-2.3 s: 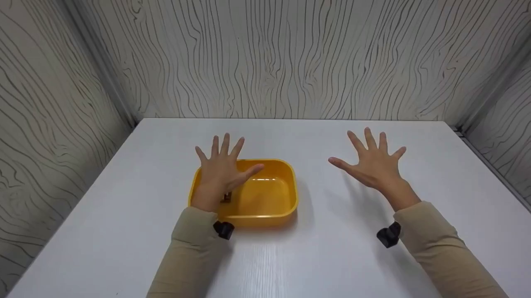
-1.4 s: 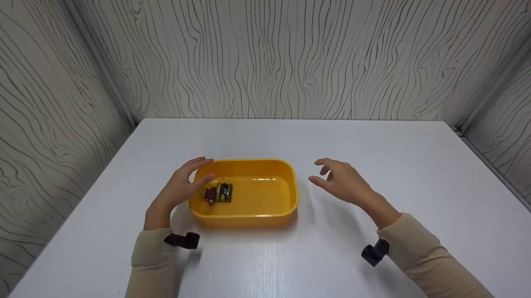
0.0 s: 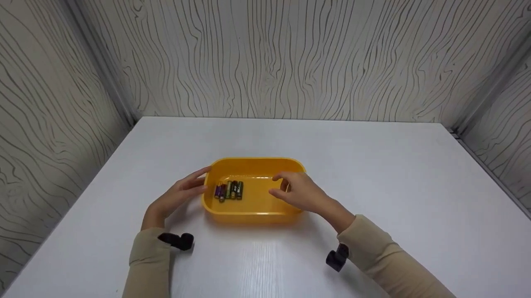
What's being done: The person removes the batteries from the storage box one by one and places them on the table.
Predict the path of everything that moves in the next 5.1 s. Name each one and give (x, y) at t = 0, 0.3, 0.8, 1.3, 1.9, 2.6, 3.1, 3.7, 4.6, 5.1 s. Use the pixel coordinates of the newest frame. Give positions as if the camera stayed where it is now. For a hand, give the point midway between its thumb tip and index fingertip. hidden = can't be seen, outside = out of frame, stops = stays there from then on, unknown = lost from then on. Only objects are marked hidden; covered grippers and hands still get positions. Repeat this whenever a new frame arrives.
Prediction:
yellow plastic storage box: (255, 190) (264, 188) (277, 184) (286, 179) (292, 177) stops
dark gray battery with white lettering: (240, 190) (240, 190) (240, 190) (240, 190) (271, 177) (273, 175) (274, 174) (277, 177) (287, 211) (290, 226)
left hand: (217, 185) (225, 184) (238, 179) (247, 173) (252, 172) stops
right hand: (277, 195) (272, 195) (272, 194) (275, 188) (276, 186) (276, 186) (279, 185) (282, 188) (291, 223) (293, 237)

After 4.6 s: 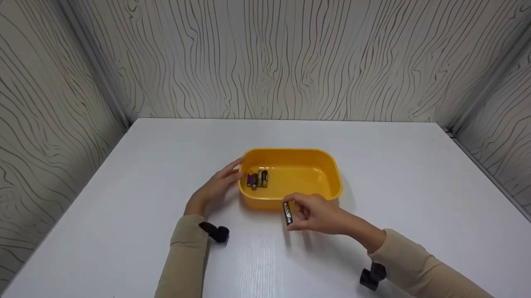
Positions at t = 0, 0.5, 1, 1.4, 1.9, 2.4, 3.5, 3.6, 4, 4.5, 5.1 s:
dark gray battery with white lettering: (287, 213) (290, 227) (294, 223) stops
right hand: (291, 224) (293, 238) (298, 234) (298, 235) (298, 235) (298, 234) (297, 235) (297, 234) (295, 228) (296, 204) (290, 183)

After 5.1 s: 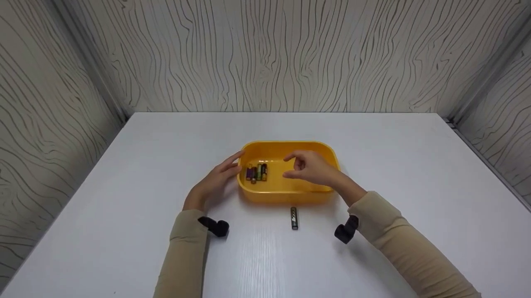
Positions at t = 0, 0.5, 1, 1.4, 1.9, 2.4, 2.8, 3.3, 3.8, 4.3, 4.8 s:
black and gold battery: (264, 172) (264, 172) (264, 172) (264, 172) (264, 171) (264, 171) (266, 170) (268, 164) (274, 167) (277, 168) (285, 170)
right hand: (290, 177) (281, 175) (275, 175) (273, 175) (269, 179) (269, 181) (269, 181) (273, 174) (279, 175) (282, 177) (290, 180)

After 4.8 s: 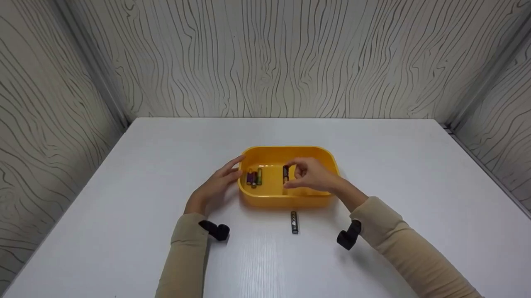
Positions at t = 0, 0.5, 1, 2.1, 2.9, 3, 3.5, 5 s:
black and gold battery: (285, 175) (297, 184) (303, 192) (311, 211) (306, 222) stops
right hand: (290, 184) (301, 194) (308, 201) (315, 222) (310, 233) (309, 233) (308, 234) (299, 218)

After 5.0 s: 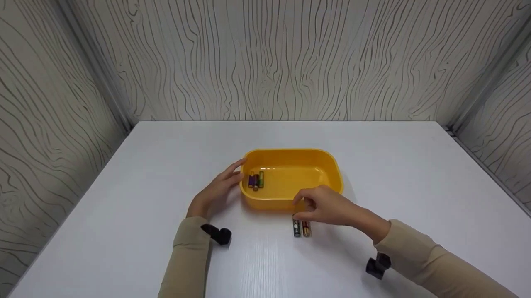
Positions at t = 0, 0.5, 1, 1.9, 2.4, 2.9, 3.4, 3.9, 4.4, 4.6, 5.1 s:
green and gold battery: (261, 180) (261, 180) (261, 180) (261, 180) (261, 179) (261, 179) (262, 178) (262, 174) (261, 174) (263, 176) (275, 175)
right hand: (301, 221) (289, 197) (279, 177) (268, 184) (267, 185) (266, 189) (266, 187) (265, 183) (264, 184) (266, 184) (277, 184)

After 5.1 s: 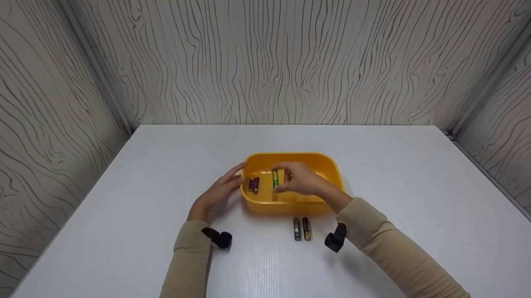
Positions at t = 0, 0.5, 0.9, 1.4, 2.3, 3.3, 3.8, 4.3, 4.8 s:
green and gold battery: (275, 179) (282, 184) (287, 190) (297, 195) (315, 214) (317, 226) stops
right hand: (278, 188) (285, 194) (290, 200) (299, 204) (317, 224) (319, 237) (318, 238) stops

